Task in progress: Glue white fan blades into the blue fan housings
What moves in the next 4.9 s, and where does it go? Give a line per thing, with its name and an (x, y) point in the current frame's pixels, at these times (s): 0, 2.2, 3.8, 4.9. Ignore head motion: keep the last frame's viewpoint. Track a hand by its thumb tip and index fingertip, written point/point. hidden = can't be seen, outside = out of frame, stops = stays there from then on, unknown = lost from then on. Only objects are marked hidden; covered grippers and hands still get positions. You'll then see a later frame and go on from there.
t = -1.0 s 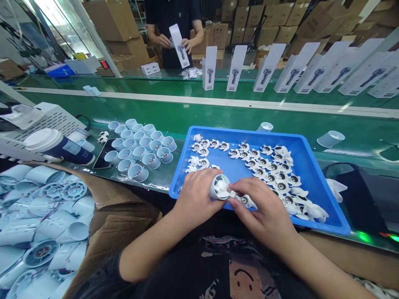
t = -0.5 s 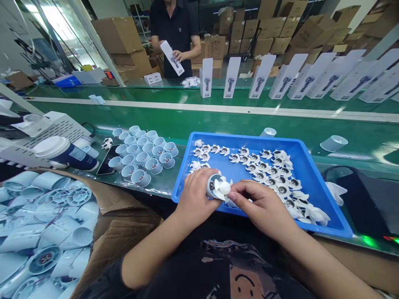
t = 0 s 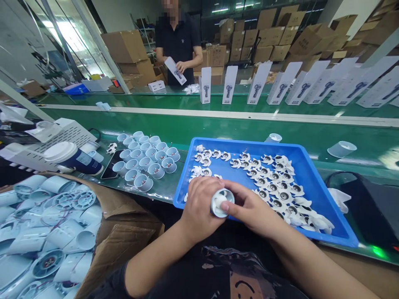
light blue fan housing: (222, 203) (301, 134) stops
light blue fan housing: hidden (258, 194) (208, 175) (204, 174)
left hand: (226, 202)/(226, 187) (265, 220)/(260, 173) (216, 182)/(211, 169) (215, 184)/(208, 165)

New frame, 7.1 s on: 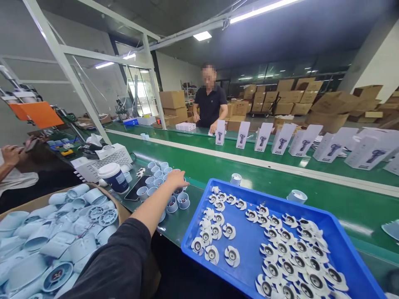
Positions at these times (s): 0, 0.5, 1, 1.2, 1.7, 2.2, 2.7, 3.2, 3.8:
light blue fan housing: hidden (220, 192) outside outside (238, 234) (203, 206) (203, 205) (206, 217) (217, 238)
white fan blade: hidden hidden hidden hidden hidden hidden (242, 231) (234, 224) (221, 240)
left hand: (187, 182)/(185, 176) (223, 201)/(222, 183) outside outside (251, 253)/(246, 221) (211, 207)/(206, 197) (210, 205)/(207, 196) (214, 228)/(209, 205) (224, 250)/(227, 225)

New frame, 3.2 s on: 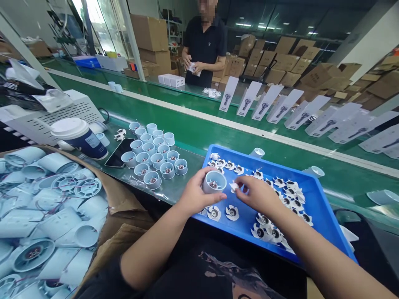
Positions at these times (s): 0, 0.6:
light blue fan housing: (214, 184) (234, 205)
white fan blade: (236, 188) (243, 208)
left hand: (226, 195)/(216, 171) (242, 215)/(247, 193)
right hand: (233, 190)/(235, 187) (250, 210)/(244, 203)

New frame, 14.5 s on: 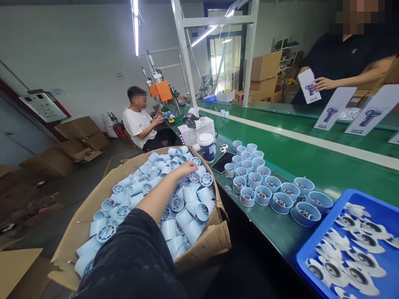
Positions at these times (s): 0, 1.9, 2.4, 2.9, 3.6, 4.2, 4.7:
light blue fan housing: hidden (188, 221) (180, 198) (262, 224) hidden hidden hidden
left hand: (199, 169)/(196, 168) (188, 208)/(202, 209) (178, 186)/(186, 189) (259, 210)/(272, 217) (274, 203)/(282, 187) unknown

